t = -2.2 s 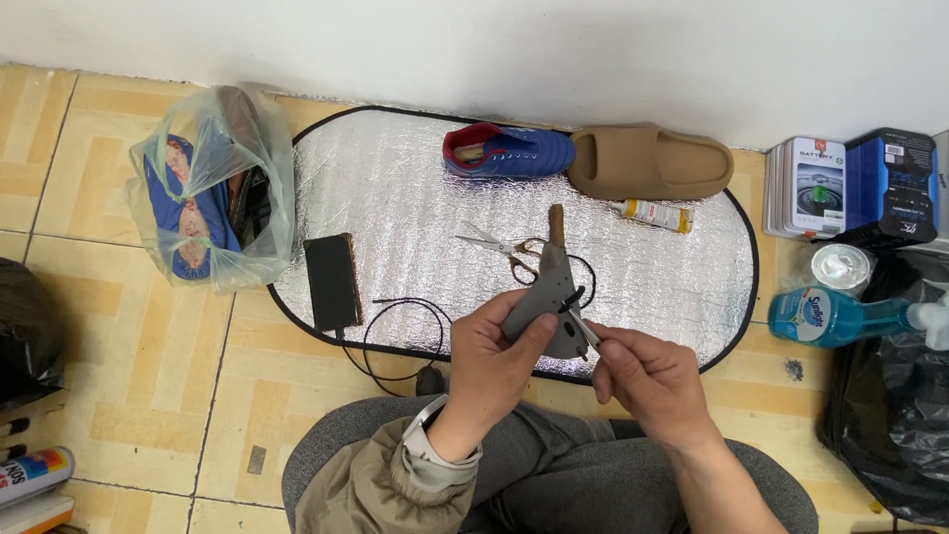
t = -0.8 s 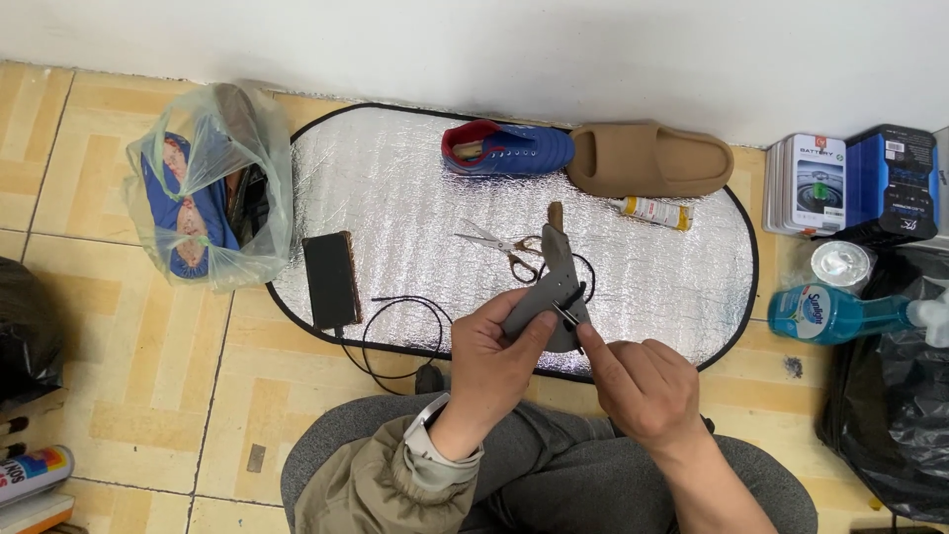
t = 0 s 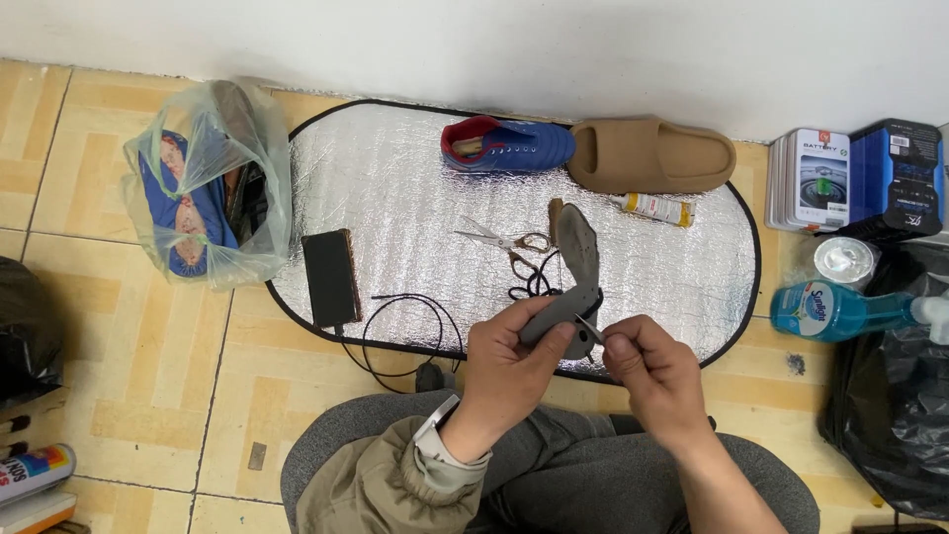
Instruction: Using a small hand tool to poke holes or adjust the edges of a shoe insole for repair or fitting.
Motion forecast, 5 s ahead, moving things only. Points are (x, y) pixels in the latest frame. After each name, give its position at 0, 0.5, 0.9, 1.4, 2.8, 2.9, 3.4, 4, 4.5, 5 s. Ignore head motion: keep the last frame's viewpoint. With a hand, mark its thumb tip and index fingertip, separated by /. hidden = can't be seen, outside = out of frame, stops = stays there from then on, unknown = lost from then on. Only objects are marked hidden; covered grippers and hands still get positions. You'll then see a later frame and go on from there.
gray perforated insole with black cord: (572, 289) (564, 291) (564, 292) (564, 292) (558, 301) (558, 300) (559, 292) (554, 298) (554, 293) (559, 290)
left hand: (564, 334)/(569, 306) (559, 328)/(563, 299) (557, 327)/(560, 299) (558, 329)/(561, 300) (553, 321)/(549, 292) stops
right hand: (614, 343)/(601, 349) (604, 332)/(611, 324) (606, 328)/(611, 312) (610, 341)/(602, 354) (610, 324)/(612, 320) (607, 324)/(600, 317) (601, 342)/(599, 334) (601, 337)/(599, 323) (608, 327)/(612, 322) (607, 342)/(602, 326)

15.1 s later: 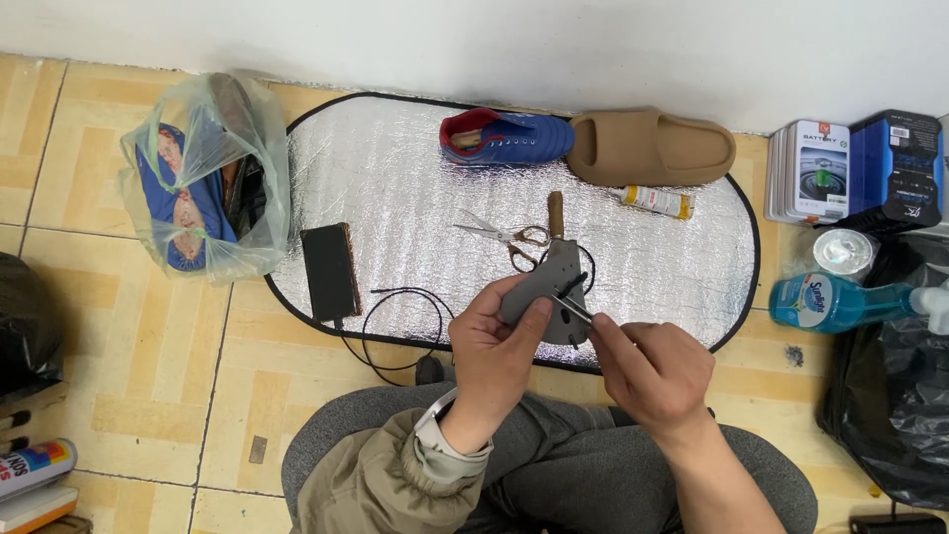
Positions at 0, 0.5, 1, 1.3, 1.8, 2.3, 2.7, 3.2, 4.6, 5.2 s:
right hand: (606, 320)/(593, 312) (603, 328)/(597, 308) (613, 330)/(581, 325) (591, 328)/(591, 308) (610, 325)/(585, 321) (593, 323)/(583, 305) (595, 333)/(603, 314) (604, 336)/(576, 332) (603, 333)/(576, 339) (606, 337)/(579, 340)

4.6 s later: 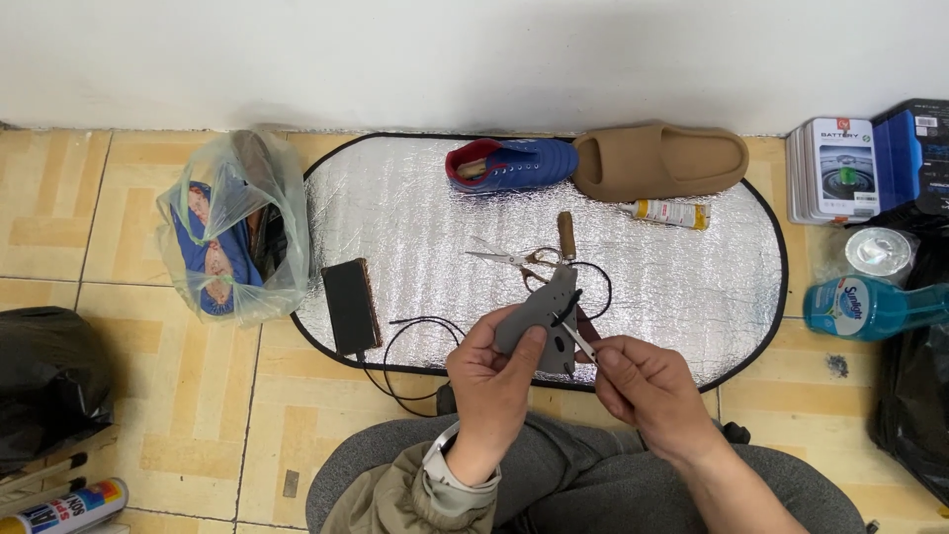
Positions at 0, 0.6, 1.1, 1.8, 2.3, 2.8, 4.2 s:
right hand: (607, 354)/(580, 361) (609, 358)/(583, 362) (597, 353)/(596, 337) (599, 361)/(589, 337) (591, 355)/(593, 342) (598, 369)/(589, 343) (610, 354)/(583, 363)

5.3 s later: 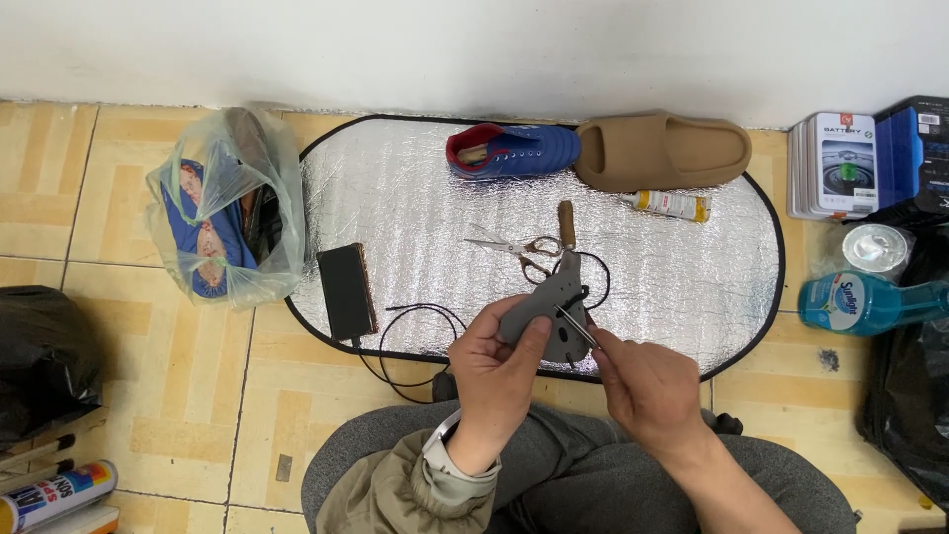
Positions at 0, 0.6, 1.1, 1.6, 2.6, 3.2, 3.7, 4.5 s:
gray perforated insole with black cord: (550, 310) (547, 310) (546, 308) (543, 310) (544, 307) (534, 303) (503, 289) (449, 263)
small metal hand tool: (580, 329) (574, 326) (582, 326) (575, 327) (570, 323) (570, 317) (629, 283) (595, 295)
left hand: (542, 328)/(536, 301) (540, 326)/(534, 300) (539, 325)/(533, 296) (536, 320)/(531, 294) (537, 320)/(531, 293) (535, 311)/(526, 285) (490, 292)/(482, 267) (422, 276)/(407, 253)
right hand: (604, 348)/(597, 331) (599, 341)/(598, 327) (603, 343)/(603, 327) (604, 343)/(600, 329) (600, 340)/(594, 323) (591, 343)/(571, 327) (653, 301)/(631, 298) (612, 306)/(609, 305)

